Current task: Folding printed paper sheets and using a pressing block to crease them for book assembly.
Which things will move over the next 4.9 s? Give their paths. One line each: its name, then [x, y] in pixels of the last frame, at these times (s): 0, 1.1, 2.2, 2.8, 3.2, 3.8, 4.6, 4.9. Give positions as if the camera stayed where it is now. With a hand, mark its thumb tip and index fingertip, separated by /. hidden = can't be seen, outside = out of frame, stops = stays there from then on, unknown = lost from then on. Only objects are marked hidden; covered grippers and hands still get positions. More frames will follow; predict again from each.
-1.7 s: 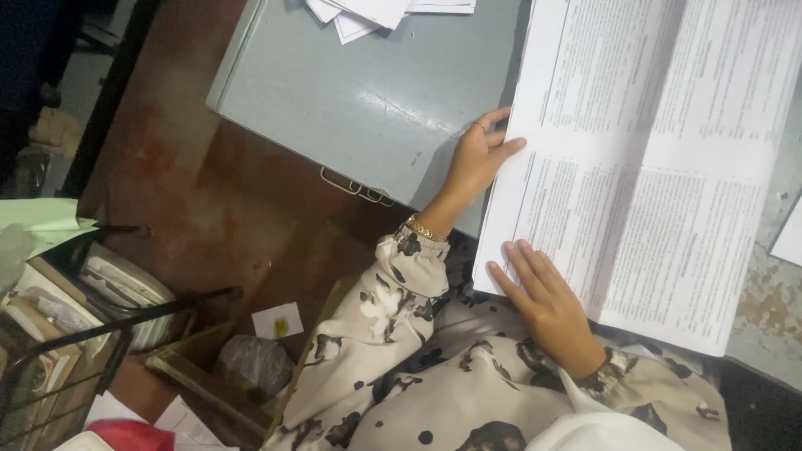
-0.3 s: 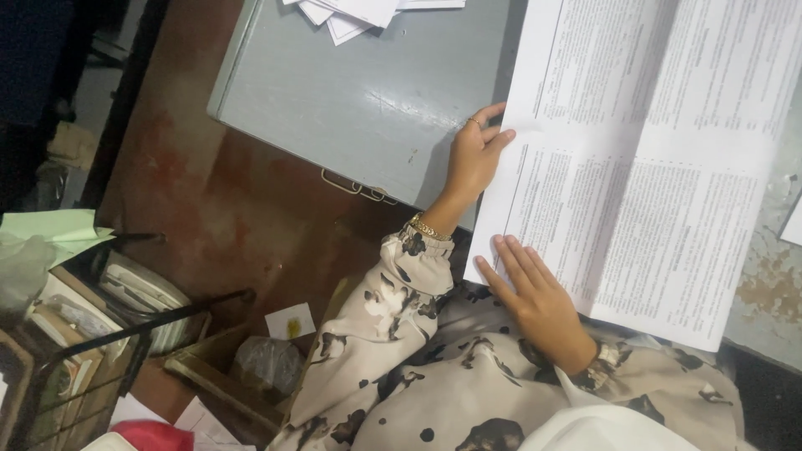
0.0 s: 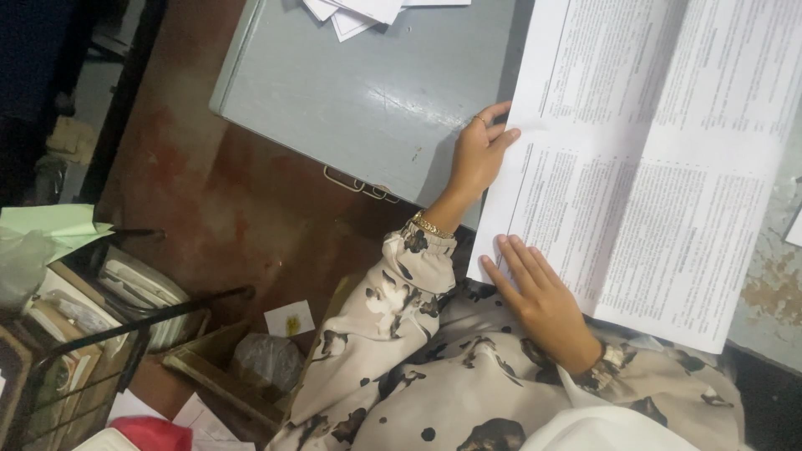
large folded printed paper sheet: [648, 147] [642, 125] [640, 124] [630, 121] [630, 120] [632, 116] [620, 117] [623, 118]
left hand: [522, 133]/[515, 106] [519, 128]/[507, 102] [517, 127]/[505, 103] [509, 125]/[502, 102] [507, 124]/[501, 100] [511, 118]/[504, 94] stops
right hand: [499, 288]/[480, 259] [522, 285]/[498, 260] [528, 280]/[514, 265] [530, 252]/[531, 237] [536, 251]/[533, 249] [492, 264]/[494, 255] [483, 258]/[494, 270] [475, 280]/[477, 244]

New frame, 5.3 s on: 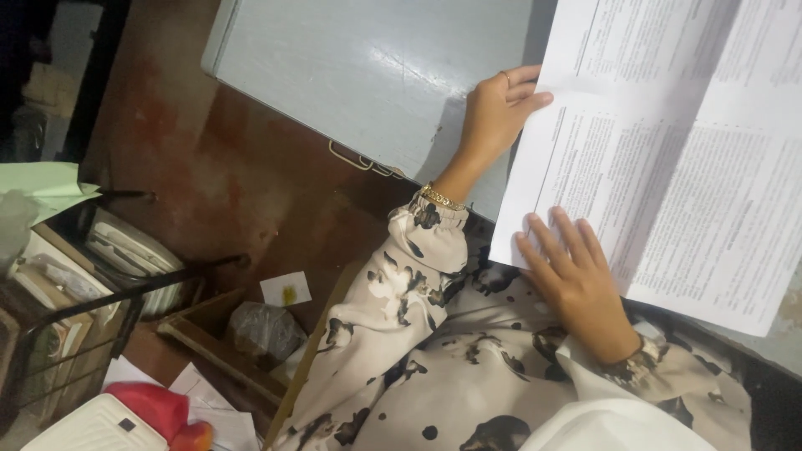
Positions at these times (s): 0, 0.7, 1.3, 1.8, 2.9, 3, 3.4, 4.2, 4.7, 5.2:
right hand: [532, 274]/[516, 235] [520, 277]/[512, 239] [625, 212]/[639, 123] [624, 212]/[642, 127] [627, 214]/[642, 129] [626, 216]/[641, 129] [624, 217]/[642, 130] [638, 216]/[646, 130] stops

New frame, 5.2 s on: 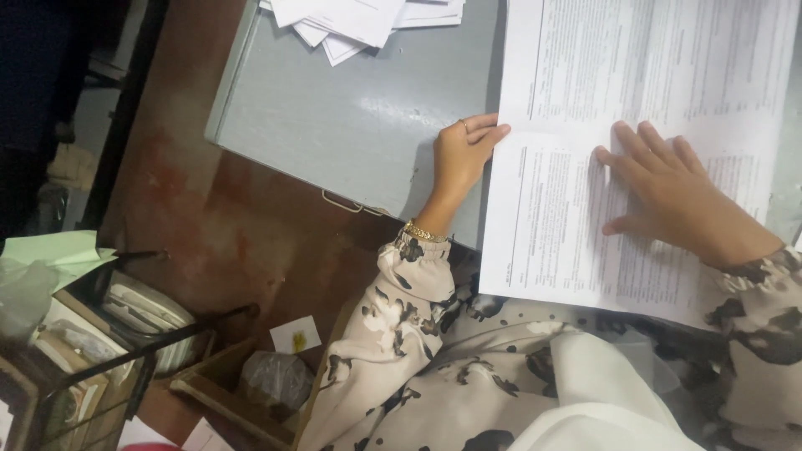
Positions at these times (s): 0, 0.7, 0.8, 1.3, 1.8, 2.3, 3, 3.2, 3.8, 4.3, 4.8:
left hand: [507, 131]/[498, 119] [505, 131]/[497, 119] [505, 133]/[497, 120] [501, 135]/[499, 119] [502, 133]/[498, 118] [504, 138]/[498, 123] [506, 136]/[491, 119] [514, 139]/[495, 121] [526, 134]/[506, 118] [503, 137]/[492, 123] [506, 134]/[498, 116]
right hand: [611, 231]/[598, 154] [608, 233]/[596, 150] [611, 235]/[599, 152] [542, 125]/[534, 70] [545, 150]/[522, 88] [559, 215]/[553, 162] [649, 185]/[724, 147] [580, 195]/[634, 150] [681, 185]/[758, 146] [684, 184]/[771, 140] [678, 182]/[763, 132]

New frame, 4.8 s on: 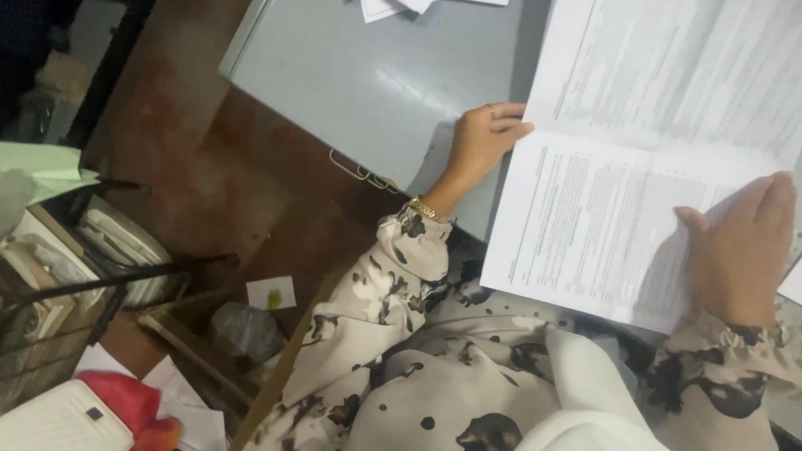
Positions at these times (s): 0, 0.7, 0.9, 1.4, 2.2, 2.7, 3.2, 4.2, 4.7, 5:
large folded printed paper sheet: [658, 150] [669, 144] [668, 127] [667, 127] [669, 130] [692, 125] [673, 112] [663, 118] [662, 106] [665, 113]
left hand: [531, 128]/[526, 110] [535, 113]/[529, 93] [540, 92]/[532, 76] [539, 90]/[531, 73] [601, 137]/[568, 105] [631, 151]/[637, 134] [685, 179]/[635, 121] [698, 211]/[713, 163] [742, 185]/[731, 155] [738, 186]/[726, 157]
right hand: [685, 209]/[778, 177] [680, 209]/[770, 176] [678, 190]/[738, 155] [700, 192]/[775, 167] [705, 192]/[781, 166] [710, 191]/[773, 173] [708, 193]/[732, 173] [782, 200]/[784, 176] [785, 166]/[791, 163] [775, 199]/[776, 197]

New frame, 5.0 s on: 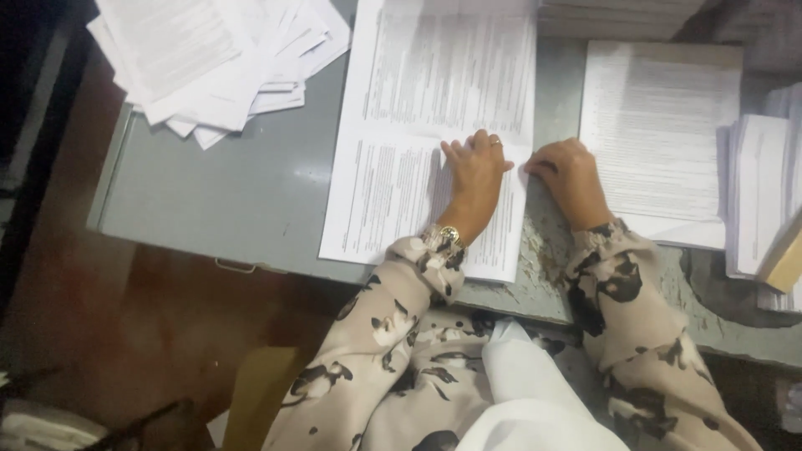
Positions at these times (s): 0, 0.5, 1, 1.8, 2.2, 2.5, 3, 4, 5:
large folded printed paper sheet: [435, 135] [433, 137] [422, 168] [422, 174] stops
left hand: [508, 165]/[487, 149] [507, 164]/[486, 148] [502, 224]/[472, 182] [499, 231]/[496, 191] [498, 231]/[495, 190] [496, 230]/[494, 190] [495, 232]/[493, 189] [497, 231]/[478, 189] [476, 216]/[450, 177]
right hand: [529, 166]/[528, 164] [521, 244]/[519, 242] [526, 283]/[524, 276] [528, 146]/[527, 149] [519, 169]/[519, 171] [530, 128]/[529, 132] [560, 75]/[545, 72] [505, 164]/[504, 140] [444, 102]/[436, 77]

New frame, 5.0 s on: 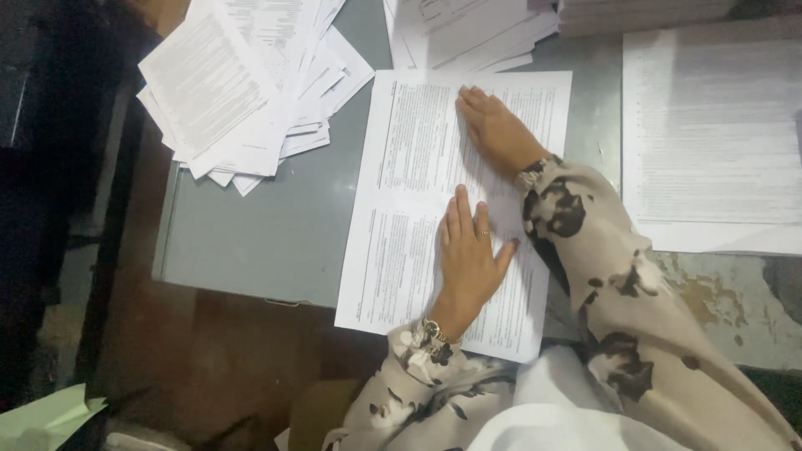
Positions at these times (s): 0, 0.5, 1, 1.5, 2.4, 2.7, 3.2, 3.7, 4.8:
left hand: [514, 242]/[482, 204] [520, 245]/[483, 199] [521, 240]/[482, 202] [518, 239]/[483, 202] [520, 238]/[486, 194] [522, 242]/[487, 199] [516, 241]/[483, 198] [514, 224]/[478, 185] [512, 221]/[478, 178]
right hand: [468, 125]/[457, 101] [489, 210]/[467, 182] [481, 131]/[467, 111] [491, 159]/[474, 138] [567, 105]/[563, 84] [573, 112]/[565, 98] [578, 84]/[578, 86] [552, 106]/[552, 89] [544, 356]/[523, 334]

